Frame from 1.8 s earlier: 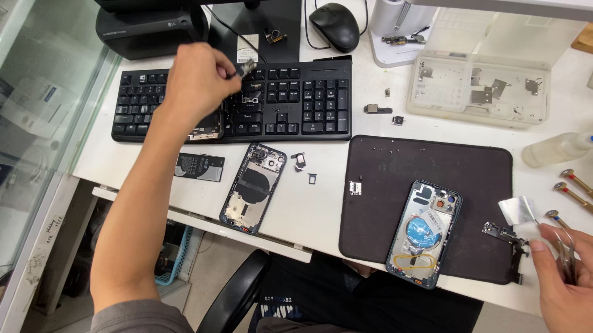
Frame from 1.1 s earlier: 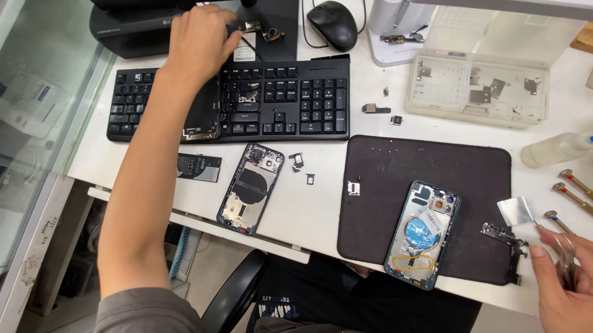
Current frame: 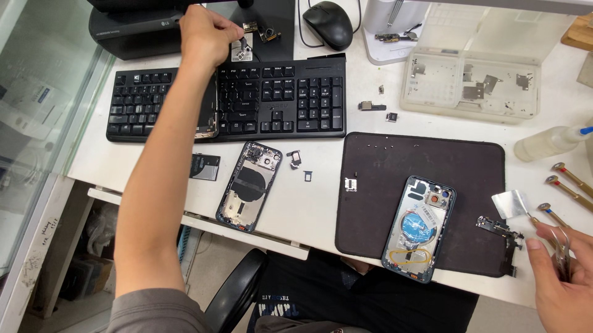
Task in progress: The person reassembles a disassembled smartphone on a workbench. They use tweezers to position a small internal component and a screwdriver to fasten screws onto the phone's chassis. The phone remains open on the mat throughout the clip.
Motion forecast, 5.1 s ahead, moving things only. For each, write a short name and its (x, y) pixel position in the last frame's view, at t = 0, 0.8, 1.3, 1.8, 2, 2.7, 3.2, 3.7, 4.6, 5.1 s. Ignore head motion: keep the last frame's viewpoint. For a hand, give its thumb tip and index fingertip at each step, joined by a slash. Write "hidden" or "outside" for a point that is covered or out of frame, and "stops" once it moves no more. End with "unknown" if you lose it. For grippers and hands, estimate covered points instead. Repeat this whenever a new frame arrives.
blue phone chassis: (419, 229) (419, 229) (419, 229) (419, 229) (421, 234) (435, 254) (419, 252) stops
curved metal tweezers: (562, 256) (571, 268) (549, 276) (441, 268) (441, 265) (474, 271) (474, 253) (483, 246) (495, 234) (562, 249)
small plastic parts bag with rubber band: (418, 231) (418, 231) (418, 231) (424, 232) (423, 233) (437, 248) (434, 237) (443, 229) (450, 219) (516, 213)
small camera module with flex connectors: (242, 46) (263, 46) stops
left hand: (242, 30)/(236, 25) (243, 28)/(244, 20) (381, 288)/(392, 254) (399, 262)/(409, 248) (400, 263)/(410, 248) (415, 277)/(421, 249) (411, 273)/(407, 250) (410, 271)/(404, 250) stops
right hand: (534, 243)/(541, 231) (541, 255)/(550, 239) (513, 258)/(531, 239) (425, 264)/(425, 247) (427, 261)/(431, 250) (455, 270)/(462, 257) (453, 244)/(464, 241) (468, 233)/(477, 235) (478, 219)/(487, 223) (540, 226)/(544, 239)

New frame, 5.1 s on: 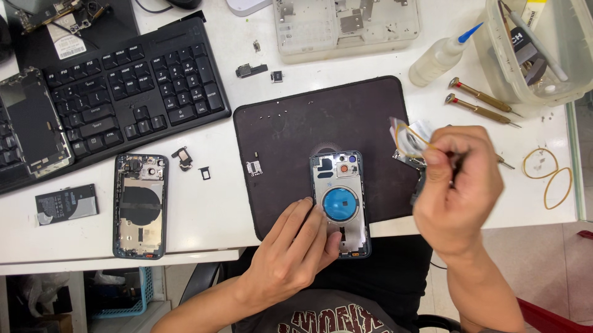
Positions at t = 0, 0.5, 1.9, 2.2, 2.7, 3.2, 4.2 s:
blue phone chassis: (340, 204) (339, 182) stops
curved metal tweezers: (454, 161) (521, 180) (470, 197) (400, 226) (374, 239) stops
small plastic parts bag with rubber band: (410, 139) (495, 145) (495, 152) stops
left hand: (332, 233)/(320, 217) (332, 207)/(323, 190) (328, 243)/(328, 219) (328, 245)/(327, 219) (326, 242)/(324, 219) (326, 244)/(325, 221) (326, 246)/(325, 224)
right hand: (431, 146)/(438, 156) (509, 168)/(514, 151) (429, 182)/(438, 161) (384, 243)/(373, 209) (382, 261)/(373, 233) (382, 261)/(371, 234) (379, 252)/(372, 233)

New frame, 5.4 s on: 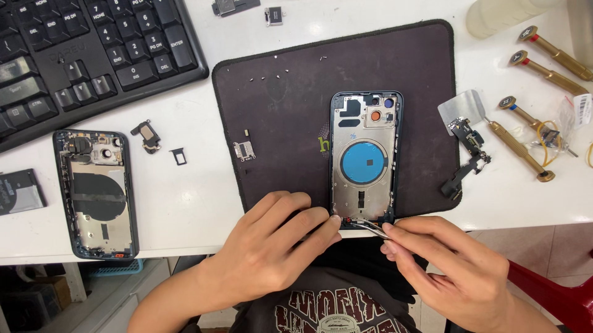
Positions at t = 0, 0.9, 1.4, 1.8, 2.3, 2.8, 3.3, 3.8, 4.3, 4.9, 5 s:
blue phone chassis: (364, 160) (364, 160) (365, 160) (362, 161) (362, 161) (362, 161) (362, 164) (365, 165) (367, 173) stops
curved metal tweezers: (397, 240) (396, 240) (397, 239) (401, 285) (460, 275) (565, 208) (533, 171) (518, 184) stops
black charging port flex cable: (473, 155) (473, 155) (473, 155) (473, 155) (473, 155) (473, 155) (473, 155) (460, 156) (463, 153) (359, 214) (360, 218)
left hand: (331, 241)/(333, 219) (325, 237)/(331, 220) (324, 236)/(333, 219) (363, 292)/(351, 263) (341, 331)/(354, 315) outside/(367, 321) (359, 246)/(360, 218) (367, 259)/(369, 231) (351, 239)/(356, 210) (357, 237)/(354, 222) (361, 247)/(359, 229)
right hand: (390, 242)/(392, 224) (394, 240)/(387, 222) (398, 238)/(389, 224) (391, 281)/(382, 268) (452, 271)/(452, 255) (549, 209)/(575, 203) (521, 172)/(547, 148) (452, 149)/(463, 125) (481, 149)/(494, 111) (398, 223)/(404, 212) (401, 231)/(405, 220)

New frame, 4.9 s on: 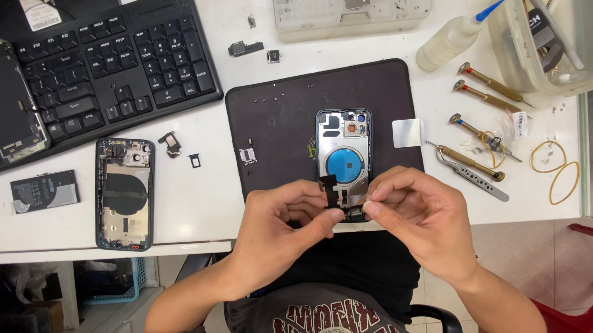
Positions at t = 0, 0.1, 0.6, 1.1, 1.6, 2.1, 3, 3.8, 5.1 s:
left hand: (336, 216)/(334, 206) (339, 224)/(338, 211) (336, 223)/(339, 207) (335, 221)/(338, 200) (318, 224)/(323, 201) (325, 227)/(325, 202) stops
right hand: (372, 209)/(376, 199) (374, 214)/(376, 204) (368, 220)/(366, 207) (358, 228)/(360, 210) (355, 223)/(351, 205) (357, 226)/(351, 208) (358, 229)/(352, 211) (356, 214)/(345, 199) (356, 222)/(343, 203)

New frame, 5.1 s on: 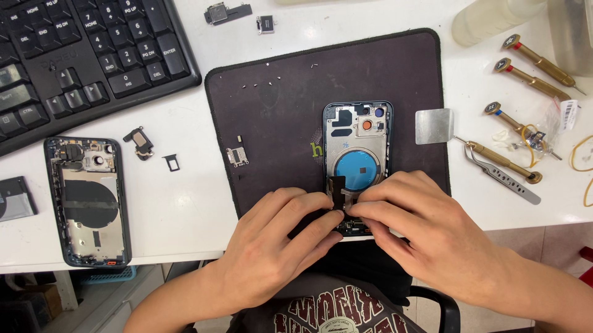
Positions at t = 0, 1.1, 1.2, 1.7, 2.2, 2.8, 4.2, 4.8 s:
left hand: (336, 241)/(337, 213) (340, 243)/(330, 222) (334, 245)/(333, 228) (341, 251)/(342, 228) (339, 244)/(339, 222) (328, 254)/(337, 226) (333, 249)/(330, 221) (313, 246)/(330, 224)
right hand: (369, 231)/(356, 211) (377, 231)/(358, 219) (375, 233)/(358, 219) (374, 234)/(359, 217) (376, 232)/(357, 220) (370, 235)/(357, 224) (362, 244)/(351, 221) (363, 238)/(354, 219)

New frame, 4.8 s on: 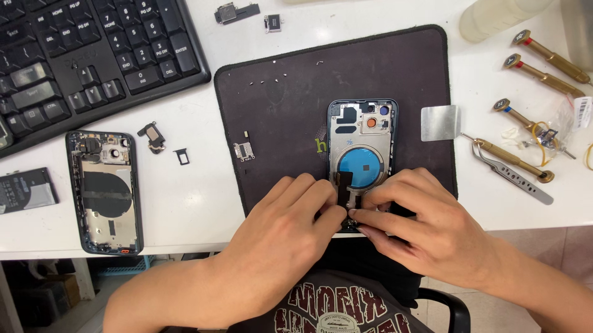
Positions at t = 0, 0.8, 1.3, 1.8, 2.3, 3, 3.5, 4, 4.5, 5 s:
curved metal tweezers: (515, 177) (515, 177) (515, 177) (515, 177) (515, 177) (515, 177) (515, 177) (515, 177) (531, 185) (454, 228)
black charging port flex cable: (347, 205) (355, 205) (344, 210) (339, 212) (346, 210) (349, 210) (348, 212) (352, 217) (353, 212) (356, 205)
left hand: (315, 240)/(332, 218) (320, 222)/(310, 220) (322, 240)/(326, 220) (328, 245)/(329, 222) (347, 243)/(349, 218) (339, 238)/(348, 223) (349, 243)/(349, 220) (355, 245)/(354, 219) (356, 238)/(356, 213) (357, 236)/(361, 206)
right hand: (365, 234)/(356, 215) (363, 237)/(360, 215) (366, 234)/(355, 214) (362, 237)/(350, 220) (381, 228)/(375, 207) (374, 229)/(375, 213) (372, 224)/(373, 208) (476, 185)/(491, 161) (508, 183)/(503, 169) (439, 245)/(417, 209)

